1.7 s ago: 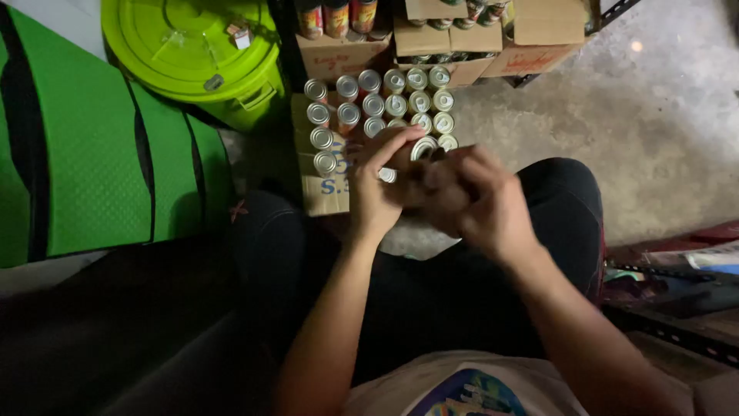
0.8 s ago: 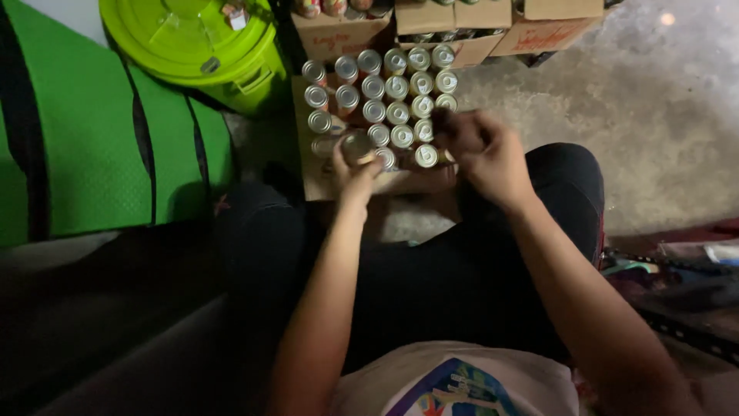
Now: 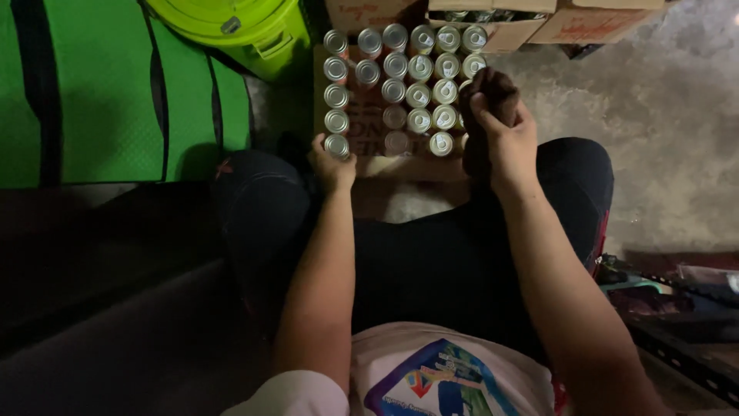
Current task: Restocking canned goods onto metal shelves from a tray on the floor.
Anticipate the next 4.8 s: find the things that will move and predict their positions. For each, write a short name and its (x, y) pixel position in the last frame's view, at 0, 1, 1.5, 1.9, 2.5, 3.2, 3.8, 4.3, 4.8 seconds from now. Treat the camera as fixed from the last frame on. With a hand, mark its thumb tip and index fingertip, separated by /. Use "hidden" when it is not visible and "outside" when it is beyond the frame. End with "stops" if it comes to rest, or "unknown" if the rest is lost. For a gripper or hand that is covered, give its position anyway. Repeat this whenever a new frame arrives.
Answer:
red-labelled food can: hidden outside outside outside outside (419, 143) (420, 117) (434, 143) (420, 121)
brown cloth: (486, 110) (479, 133) outside outside outside (431, 122) (434, 139) (462, 104) (411, 152)
left hand: (353, 154)/(323, 135) (381, 78)/(357, 21) outside outside outside (405, 120)/(435, 116) (396, 85)/(436, 96) (410, 110)/(443, 110) (393, 95)/(448, 102)
right hand: (477, 101)/(482, 95) (465, 124)/(465, 90) outside outside outside (436, 138)/(434, 111) (449, 149)/(449, 141) (457, 117)/(465, 122) (427, 168)/(421, 134)

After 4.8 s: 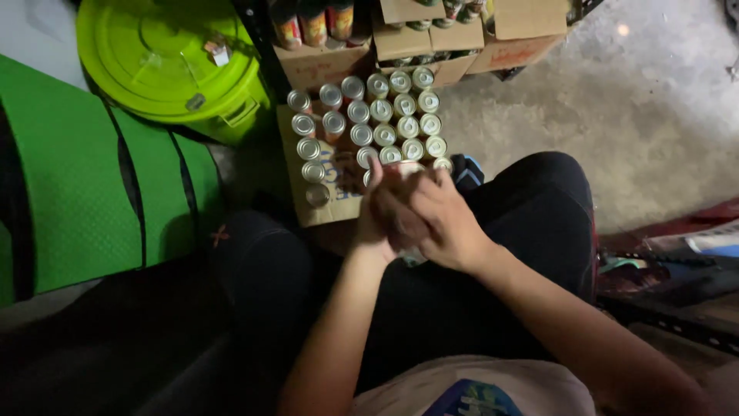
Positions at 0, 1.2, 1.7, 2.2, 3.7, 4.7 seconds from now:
red-labelled food can: (400, 180) (397, 171) (402, 199) (389, 193) (397, 194) (380, 183)
brown cloth: (401, 215) (412, 199) (421, 172) (403, 182) (420, 182) (413, 195)
left hand: (371, 163)/(421, 162) (370, 156)/(408, 159) (386, 172)/(408, 166) (368, 167)/(399, 156) (391, 194)/(395, 163) (367, 174)/(400, 166)
right hand: (417, 226)/(407, 200) (429, 207)/(419, 178) (428, 196)/(416, 165) (418, 202)/(418, 187) (411, 194)/(422, 186) (420, 208)/(425, 201)

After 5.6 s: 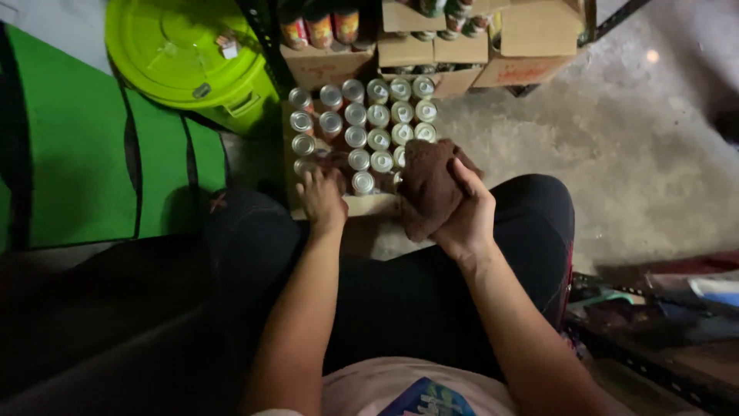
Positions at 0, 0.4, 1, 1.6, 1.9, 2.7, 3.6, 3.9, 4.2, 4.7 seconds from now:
brown cloth: (431, 185) (433, 182) (417, 187) (392, 174) (400, 184) (438, 198) (454, 161) (433, 126) (424, 163) (454, 153)
left hand: (337, 194)/(335, 175) (344, 190)/(324, 147) (402, 182)/(393, 172) (328, 160)/(321, 154) (341, 178)/(333, 169) (390, 192)/(389, 188) (466, 206)/(437, 170) (386, 169)/(386, 139) (392, 183)/(370, 150) (404, 199)/(390, 174)
right hand: (462, 162)/(428, 149) (455, 168)/(429, 149) (441, 156)/(417, 141) (465, 155)/(460, 131) (457, 155)/(460, 133) (467, 144)/(471, 138) (466, 106)/(463, 105) (506, 100)/(509, 86) (502, 131)/(500, 91) (558, 117)/(544, 124)

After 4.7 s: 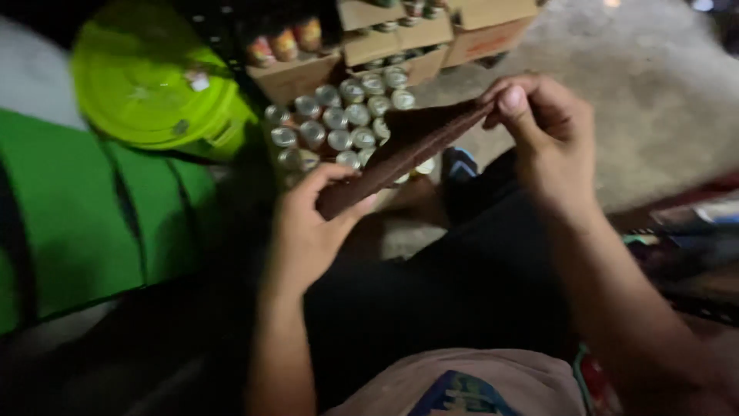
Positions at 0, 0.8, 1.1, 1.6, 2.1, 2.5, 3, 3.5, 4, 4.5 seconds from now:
brown cloth: (410, 144) (403, 165) (414, 170) (425, 161) (381, 197) (394, 212) (369, 192) (392, 210) (397, 200) (332, 183)
left hand: (369, 199)/(352, 176) (310, 176)/(323, 167) (309, 169)/(315, 159) (363, 183)/(356, 169) (391, 193)/(389, 182) (396, 205)/(401, 189) (326, 162)/(328, 148) (374, 176)/(386, 174) (371, 186)/(373, 170) (225, 164)/(242, 155)
right hand: (504, 92)/(493, 101) (513, 57)/(494, 85) (523, 63)/(501, 91) (505, 76)/(488, 96) (399, 187)/(390, 164) (415, 192)/(415, 187) (440, 201)/(454, 183) (391, 184)/(394, 168) (410, 174)/(406, 171) (409, 217)/(414, 200)

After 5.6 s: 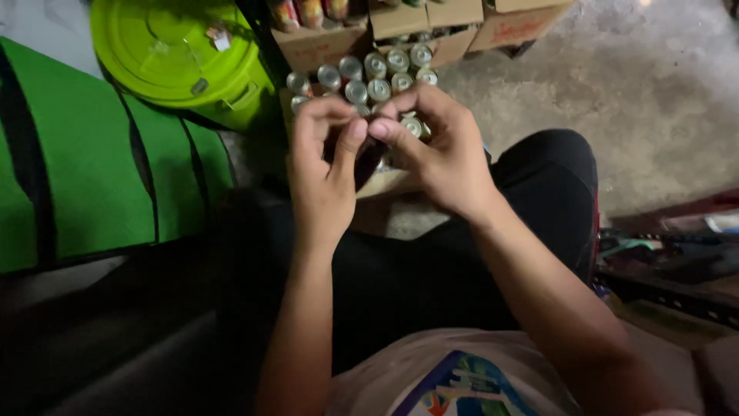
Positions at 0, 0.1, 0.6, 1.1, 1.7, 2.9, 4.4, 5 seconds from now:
brown cloth: (365, 156) (370, 158) (444, 125) (491, 127) (502, 136) (405, 163) (422, 146) (385, 145)
left hand: (360, 121)/(347, 109) (365, 130)/(344, 118) (416, 158)/(401, 144) (381, 155)/(381, 141) (387, 186)/(390, 165) (391, 167)/(397, 151) (419, 146)/(415, 150) (332, 129)/(335, 119)
right hand: (379, 132)/(382, 115) (383, 129)/(390, 120) (465, 84)/(479, 82) (604, 56)/(590, 68) (624, 63)/(603, 76) (403, 187)/(408, 173) (458, 149)/(470, 87) (416, 136)/(418, 112)

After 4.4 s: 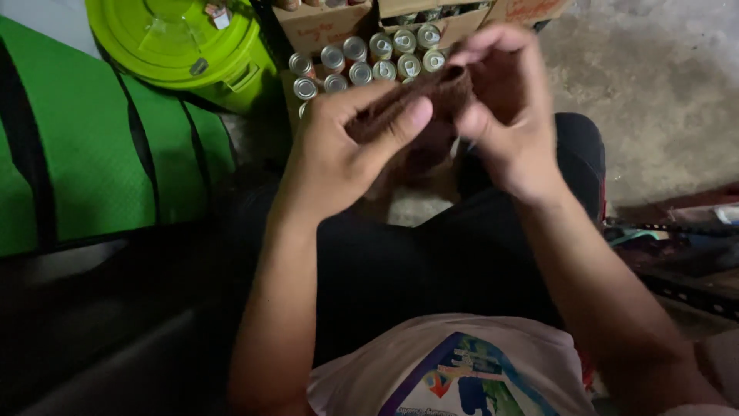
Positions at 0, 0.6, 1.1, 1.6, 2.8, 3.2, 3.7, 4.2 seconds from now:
brown cloth: (425, 116) (386, 118) (367, 112) (412, 21) outside outside outside outside
left hand: (422, 115)/(418, 121) (331, 100)/(335, 90) (389, 128)/(364, 87) (387, 47)/outside (336, 95)/(344, 69) (341, 102)/(353, 84) (350, 97)/(358, 73) (343, 99)/(351, 82)
right hand: (464, 118)/(479, 49) (420, 108)/(422, 84) (400, 160)/(381, 108) (433, 3)/(425, 5) outside outside outside outside

